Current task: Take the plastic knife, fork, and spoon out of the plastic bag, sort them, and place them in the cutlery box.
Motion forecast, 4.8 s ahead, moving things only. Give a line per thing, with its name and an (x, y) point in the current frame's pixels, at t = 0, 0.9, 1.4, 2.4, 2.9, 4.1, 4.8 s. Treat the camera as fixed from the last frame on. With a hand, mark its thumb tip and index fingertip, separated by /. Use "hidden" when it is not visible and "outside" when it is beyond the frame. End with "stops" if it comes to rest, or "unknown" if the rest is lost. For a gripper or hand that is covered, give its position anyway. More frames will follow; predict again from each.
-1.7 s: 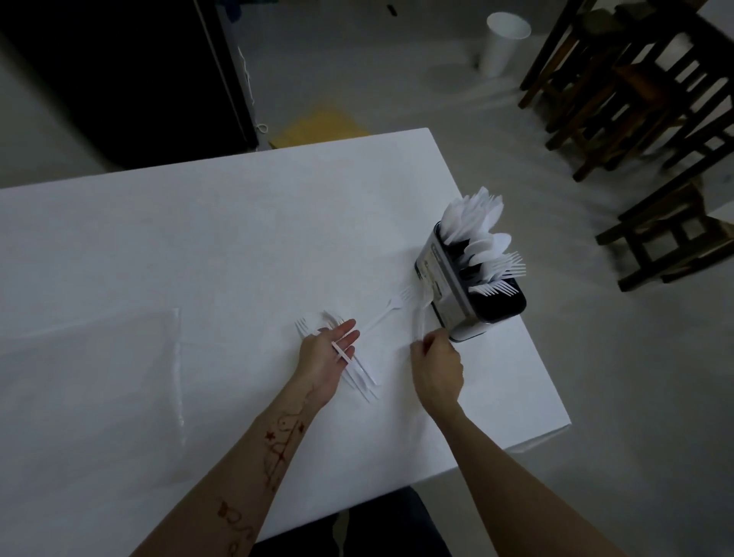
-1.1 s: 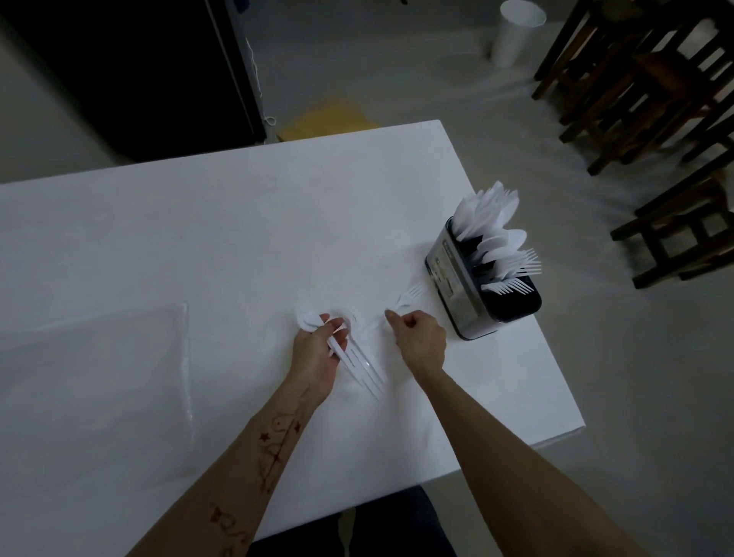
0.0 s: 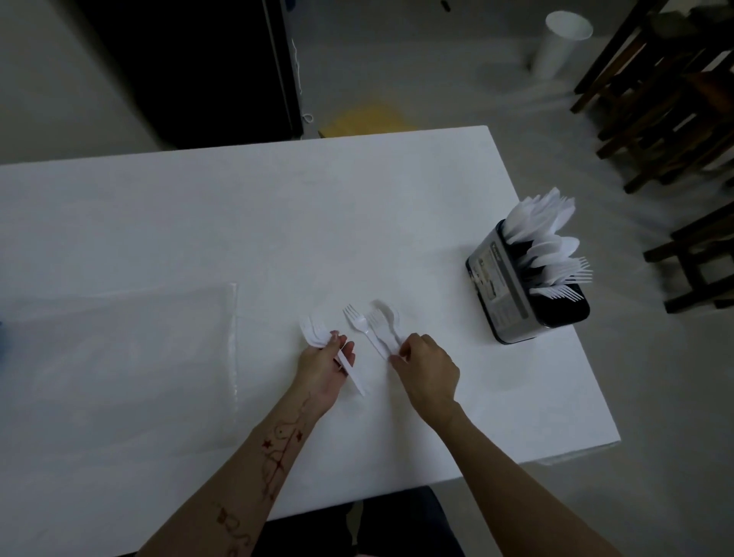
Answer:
bunch of white plastic forks: (337, 354) (323, 358) (321, 357) (331, 356) (337, 354) (343, 359) (351, 357)
white plastic fork: (366, 330) (366, 330) (358, 338) (353, 348) (356, 354) hidden hidden
left hand: (340, 338)/(345, 336) (329, 343)/(331, 336) (329, 340)/(332, 338) (336, 342)/(339, 336) (347, 348)/(352, 335) (345, 344)/(349, 340) (361, 347)/(365, 340)
right hand: (396, 352)/(405, 353) (382, 353)/(392, 351) (372, 347)/(371, 356) (356, 361)/(361, 363) (357, 349)/(365, 357) (405, 344)/(428, 338) (394, 347)/(395, 342)

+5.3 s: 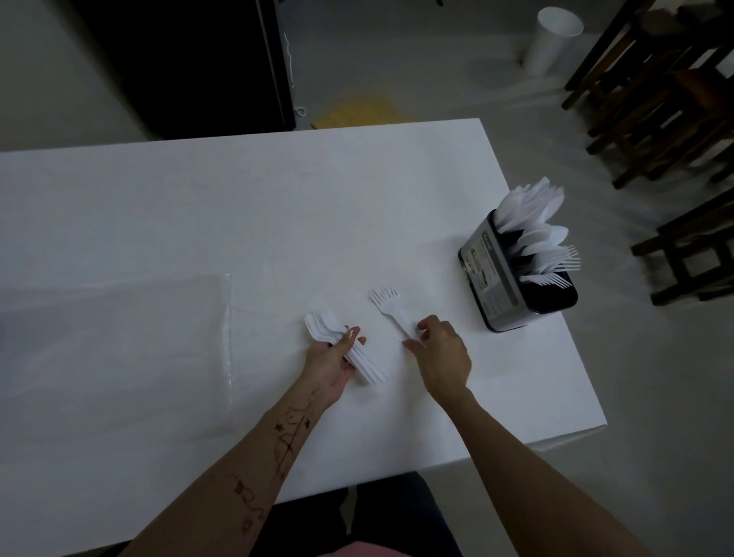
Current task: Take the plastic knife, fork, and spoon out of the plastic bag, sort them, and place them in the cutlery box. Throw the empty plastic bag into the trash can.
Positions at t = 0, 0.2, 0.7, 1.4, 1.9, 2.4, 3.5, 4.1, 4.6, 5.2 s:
bunch of white plastic forks: (344, 347) (348, 348) (350, 339) (354, 339) (349, 340) (430, 272) (552, 254) (554, 264) (507, 213) (388, 138)
white plastic fork: (401, 310) (401, 310) (401, 310) (401, 310) (366, 332) hidden hidden hidden hidden hidden
metal cutlery box with black rim: (514, 276) (514, 276) (514, 276) (514, 276) (514, 276) (514, 276) (514, 276) (514, 276) (483, 233) (368, 176)
left hand: (357, 334)/(357, 328) (359, 337)/(361, 330) (366, 327)/(365, 322) (370, 329)/(367, 324) (364, 328)/(363, 325) (439, 265)/(445, 257) (552, 265)/(545, 254) (495, 241)/(479, 216) (422, 179)/(437, 188) (308, 162)/(328, 164)
right hand: (408, 339)/(419, 329) (418, 337)/(423, 334) (407, 334)/(418, 326) (389, 342)/(393, 337) (381, 347)/(385, 343) (482, 299)/(477, 294) (576, 249)/(581, 213) (540, 305)/(595, 270) (499, 262)/(535, 214) (408, 186)/(405, 131)

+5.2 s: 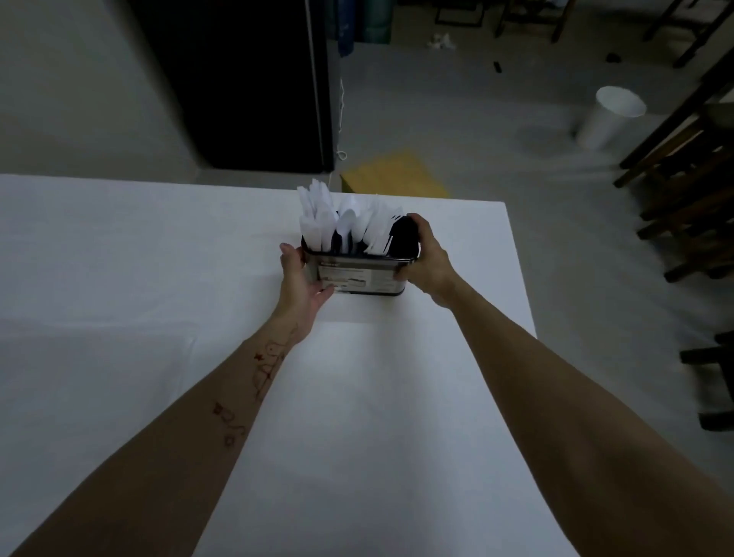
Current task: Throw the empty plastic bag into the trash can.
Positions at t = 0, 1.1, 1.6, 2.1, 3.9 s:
bunch of white plastic forks: (380, 229) (361, 235) (361, 235) (361, 235) hidden
metal cutlery box with black rim: (357, 261) (327, 267) (327, 267) (327, 267) hidden
clear plastic bag: (92, 396) (193, 388) (240, 376) (255, 378) (482, 428)
left hand: (287, 242)/(316, 241) (72, 455)/(82, 413) (124, 420)/(140, 397) (172, 422)/(161, 401) (488, 432)/(474, 418)
right hand: (400, 277)/(408, 217) (197, 426)/(212, 426) (144, 422)/(170, 377) (223, 420)/(260, 389) (536, 455)/(539, 459)

